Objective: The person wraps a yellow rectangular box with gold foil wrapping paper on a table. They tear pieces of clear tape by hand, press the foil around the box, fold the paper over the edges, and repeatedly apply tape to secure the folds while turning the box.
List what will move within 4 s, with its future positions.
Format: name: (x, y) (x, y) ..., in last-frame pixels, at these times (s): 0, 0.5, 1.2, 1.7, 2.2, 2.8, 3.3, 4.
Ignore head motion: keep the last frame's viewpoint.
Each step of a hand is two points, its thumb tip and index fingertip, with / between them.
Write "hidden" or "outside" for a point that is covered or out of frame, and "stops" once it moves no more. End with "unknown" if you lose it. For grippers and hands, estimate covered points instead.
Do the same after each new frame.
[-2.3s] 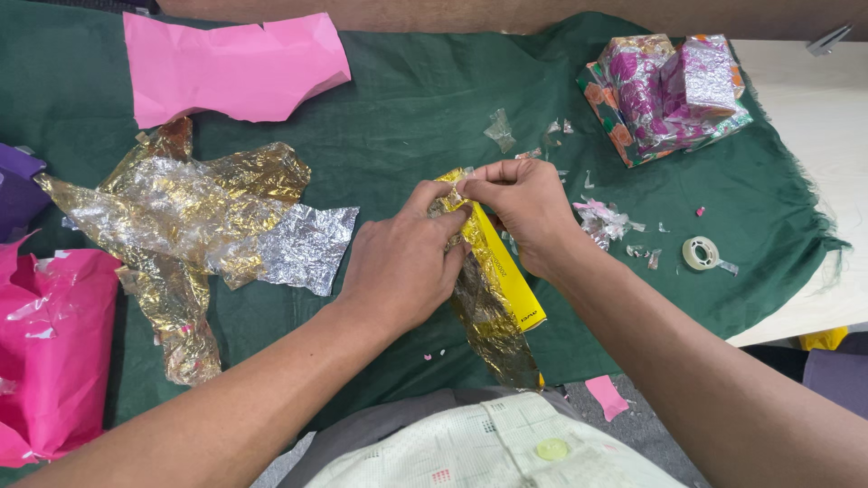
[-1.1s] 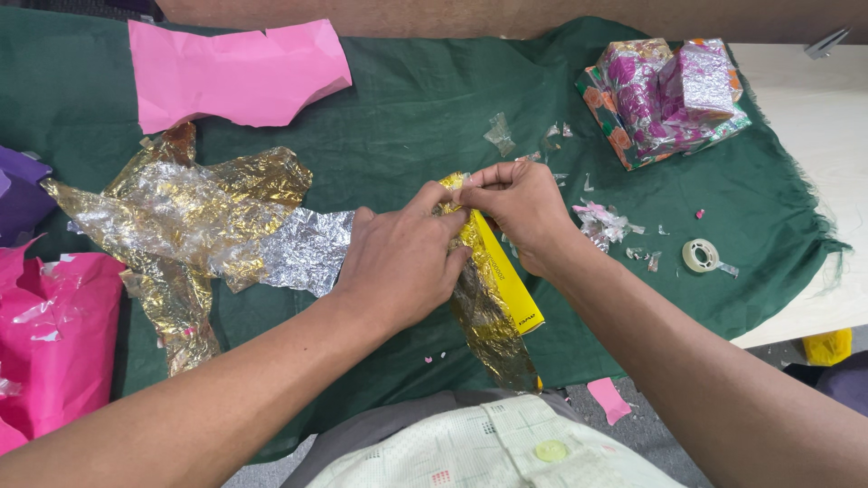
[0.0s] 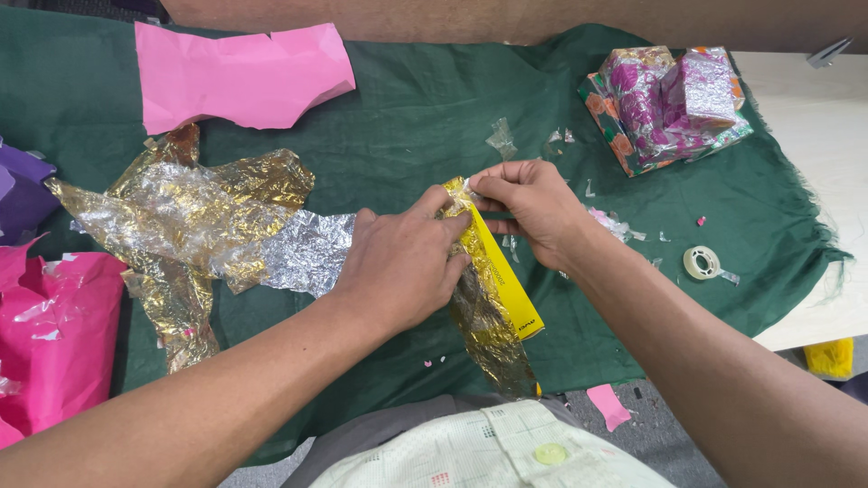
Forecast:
piece of clear tape: (465, 188) (469, 189) (486, 185) (503, 173) (503, 159) (498, 122) (534, 110) (545, 114)
left hand: (463, 263)/(466, 226) (464, 263)/(465, 227) (460, 261)/(464, 221) (456, 271)/(463, 214) (461, 203)/(453, 183) (489, 119)/(490, 136) (496, 89)/(489, 120) (524, 131)/(519, 145)
right hand: (474, 184)/(468, 189) (487, 169)/(475, 188) (478, 187)/(479, 190) (520, 170)/(513, 179) (522, 165)/(519, 161) (526, 144)/(519, 128) (554, 114)/(553, 108) (544, 117)/(532, 121)

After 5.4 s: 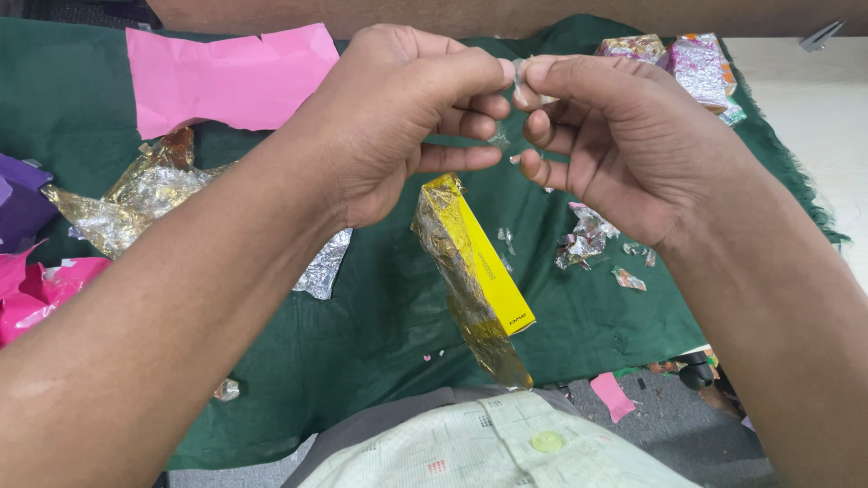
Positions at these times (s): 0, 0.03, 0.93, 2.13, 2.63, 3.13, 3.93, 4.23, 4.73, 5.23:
piece of clear tape: (522, 84) (522, 84) (515, 84) (529, 77) (524, 88) (523, 90) (522, 94) (515, 97) (499, 102) (498, 97)
left hand: (505, 73)/(501, 105) (507, 74)/(502, 108) (497, 73)/(497, 109) (508, 67)/(509, 78) (520, 92)/(495, 111) (522, 83)/(500, 109) (519, 63)/(518, 91) (503, 87)/(510, 103) (472, 83)/(481, 105) (495, 108)/(491, 120)
right hand: (542, 71)/(527, 80) (541, 71)/(526, 79) (542, 74)/(526, 88) (544, 74)/(533, 85) (525, 101)/(518, 109) (521, 95)/(503, 103) (537, 85)/(530, 100) (538, 85)/(511, 85) (516, 124)/(519, 88) (517, 108)/(504, 114)

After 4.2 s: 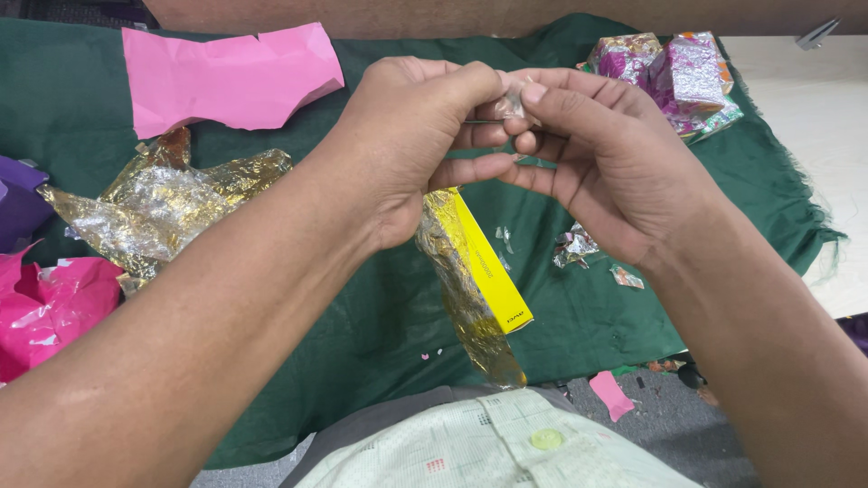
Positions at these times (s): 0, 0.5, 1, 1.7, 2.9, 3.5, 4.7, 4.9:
piece of clear tape: (511, 99) (496, 104) (495, 100) (491, 147) (499, 118) (511, 90) (500, 99) (503, 86)
left hand: (499, 89)/(507, 106) (469, 86)/(478, 107) (492, 110)/(487, 122) (480, 157)/(475, 158) (490, 127)/(490, 148) (496, 118)/(495, 128) (481, 79)/(486, 96) (486, 66)/(497, 96)
right hand: (534, 87)/(507, 87) (513, 126)/(515, 91) (513, 110)/(501, 116) (494, 141)/(482, 129) (518, 111)/(510, 131) (535, 89)/(520, 105) (557, 69)/(523, 79) (528, 84)/(510, 91)

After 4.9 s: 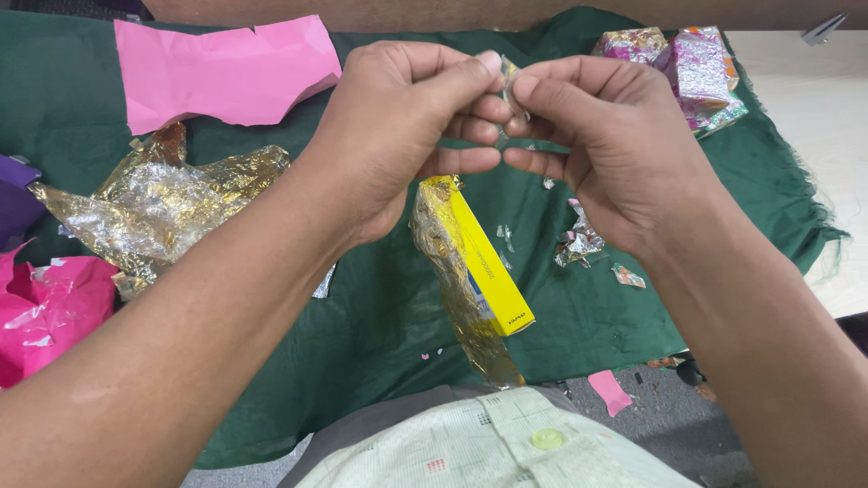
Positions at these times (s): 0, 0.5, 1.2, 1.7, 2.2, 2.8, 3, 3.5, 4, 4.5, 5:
piece of clear tape: (509, 81) (514, 91) (531, 100) (526, 107) (518, 105) (510, 106) (512, 104) (516, 102) (513, 133) (516, 119) (519, 133)
left hand: (492, 61)/(502, 92) (492, 78)/(501, 92) (495, 70)/(502, 77) (503, 80)/(508, 90) (495, 85)/(499, 102) (494, 86)/(488, 123) (504, 84)/(496, 119) (499, 86)/(501, 100) (508, 110)/(484, 122) (502, 96)/(484, 106) (508, 100)/(500, 111)
right hand: (534, 79)/(516, 87) (535, 84)/(515, 89) (541, 74)/(524, 89) (537, 80)/(517, 95) (533, 87)/(510, 97) (539, 92)/(511, 102) (532, 93)/(511, 103) (533, 90)/(516, 102) (518, 114)/(506, 120) (529, 102)/(510, 113) (528, 109)/(512, 116)

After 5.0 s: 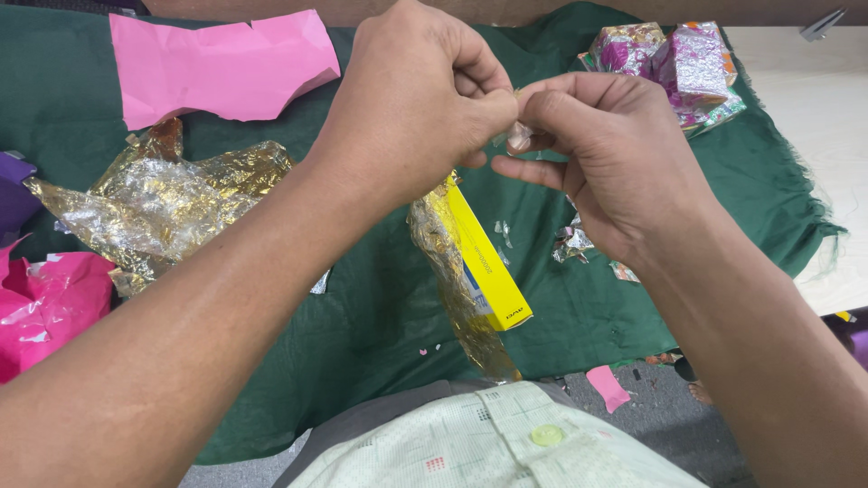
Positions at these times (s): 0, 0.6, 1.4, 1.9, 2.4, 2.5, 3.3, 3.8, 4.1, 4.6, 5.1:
piece of clear tape: (518, 127) (516, 130) (519, 122) (507, 106) (511, 119) (512, 119) (503, 128) (500, 133) (518, 132) (535, 140) (489, 109)
left hand: (508, 93)/(500, 105) (507, 98)/(481, 108) (503, 90)/(499, 103) (490, 78)/(507, 118) (505, 96)/(510, 118) (503, 98)/(511, 122) (485, 100)/(496, 133) (482, 127)/(519, 158) (466, 106)/(486, 106) (500, 127)/(508, 111) (477, 119)/(474, 136)
right hand: (528, 103)/(511, 110) (524, 106)/(508, 111) (528, 103)/(519, 114) (526, 92)/(503, 105) (527, 101)/(510, 118) (527, 102)/(510, 116) (514, 114)/(506, 127) (512, 125)/(508, 138) (532, 120)/(527, 137) (540, 126)/(521, 143) (504, 129)/(499, 100)

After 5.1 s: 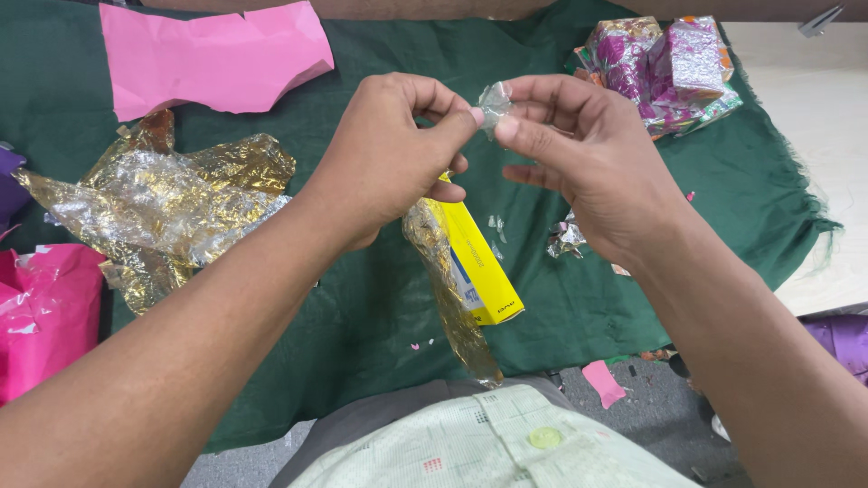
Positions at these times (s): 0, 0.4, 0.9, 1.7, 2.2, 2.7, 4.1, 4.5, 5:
piece of clear tape: (492, 107) (484, 108) (446, 146) (450, 158) (452, 156) (454, 138) (440, 140) (440, 147) (448, 153)
gold foil strip: (442, 281) (442, 281) (415, 272) (435, 272) (429, 273) (440, 271) stops
yellow rectangular box: (467, 252) (467, 252) (446, 252) (452, 249) (452, 247) (455, 245) (457, 247) stops
left hand: (480, 118)/(476, 134) (392, 104)/(383, 83) (397, 201)/(415, 174) (398, 201)/(407, 190) (395, 198)/(412, 178) (400, 192)/(411, 185) (412, 182)/(419, 147) (414, 187)/(417, 159) (412, 201)/(414, 187)
right hand: (508, 128)/(503, 98) (502, 104)/(501, 118) (440, 187)/(454, 150) (435, 214)/(456, 165) (435, 211)/(461, 164) (432, 208)/(464, 143) (414, 193)/(455, 145) (425, 186)/(453, 149) (437, 187)/(463, 157)

